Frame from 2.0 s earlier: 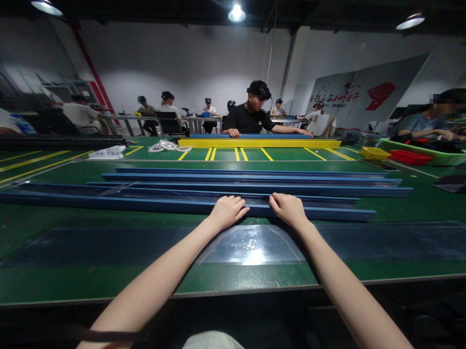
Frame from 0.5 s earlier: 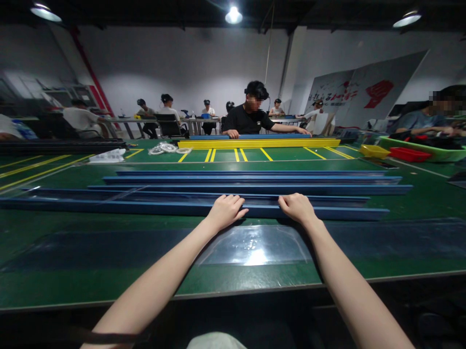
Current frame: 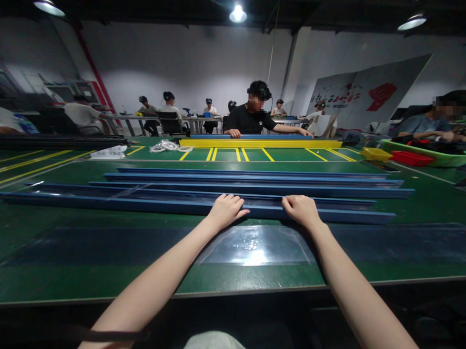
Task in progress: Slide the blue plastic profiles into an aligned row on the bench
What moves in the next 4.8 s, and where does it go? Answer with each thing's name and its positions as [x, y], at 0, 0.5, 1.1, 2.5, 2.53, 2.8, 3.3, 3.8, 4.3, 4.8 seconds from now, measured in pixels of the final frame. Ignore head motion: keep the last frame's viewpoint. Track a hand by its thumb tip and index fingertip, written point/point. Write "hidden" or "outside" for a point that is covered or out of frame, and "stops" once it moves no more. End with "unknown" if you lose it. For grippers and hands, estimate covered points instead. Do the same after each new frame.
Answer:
right hand: [283, 198]/[286, 207] [273, 197]/[275, 207] stops

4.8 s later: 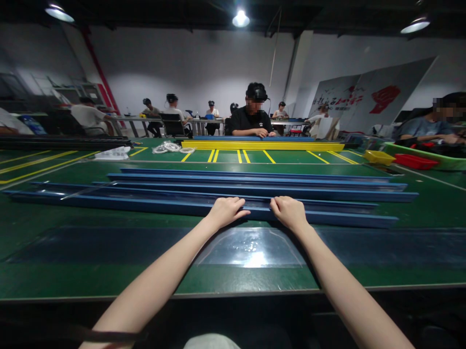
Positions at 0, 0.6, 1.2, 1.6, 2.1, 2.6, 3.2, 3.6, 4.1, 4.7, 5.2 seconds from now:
long blue plastic channel profile: [201, 206] [203, 207] [212, 207] [217, 208] [217, 208] [221, 208] [229, 209] stops
right hand: [272, 199]/[276, 208] [260, 201]/[267, 209] [275, 200]/[281, 209] [277, 201]/[283, 209] [267, 199]/[273, 209] [277, 199]/[280, 208] [285, 199]/[287, 209] stops

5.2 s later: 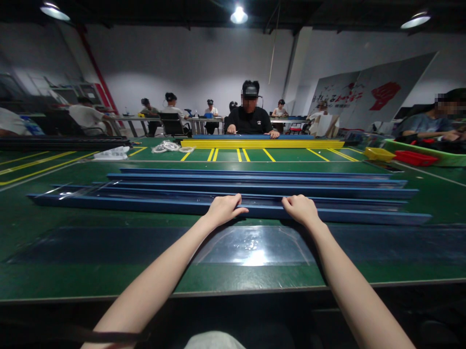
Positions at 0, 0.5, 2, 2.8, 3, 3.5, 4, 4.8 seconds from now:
long blue plastic channel profile: [227, 207] [229, 208] [237, 209] [240, 209] [238, 209] [249, 210] stops
right hand: [284, 198]/[286, 207] [282, 198]/[285, 206] [279, 198]/[283, 208] [267, 196]/[271, 206] [267, 197]/[272, 206] [279, 197]/[283, 208] [270, 197]/[275, 206] [271, 196]/[275, 206]

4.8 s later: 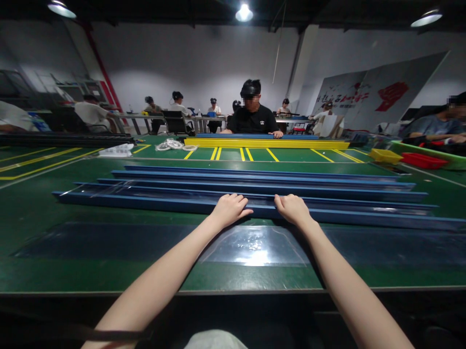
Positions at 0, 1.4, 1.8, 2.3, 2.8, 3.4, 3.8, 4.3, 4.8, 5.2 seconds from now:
long blue plastic channel profile: [253, 209] [259, 210] [260, 210] [260, 209] [259, 209] [259, 208] [260, 208] [260, 208] [260, 209] [269, 209]

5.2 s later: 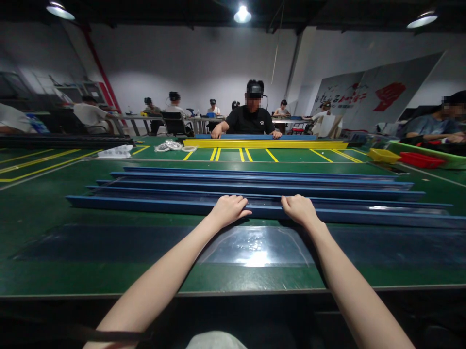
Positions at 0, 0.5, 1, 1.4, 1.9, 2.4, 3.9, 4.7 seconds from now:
long blue plastic channel profile: [269, 209] [269, 210] [269, 209] [269, 210] [280, 210] [280, 210] [290, 211] [290, 211]
right hand: [281, 198]/[285, 207] [277, 197]/[281, 206] [271, 196]/[275, 205] [274, 195]/[277, 205] [282, 196]/[286, 206] [273, 195]/[277, 204] [284, 195]/[288, 206] [276, 196]/[279, 206]

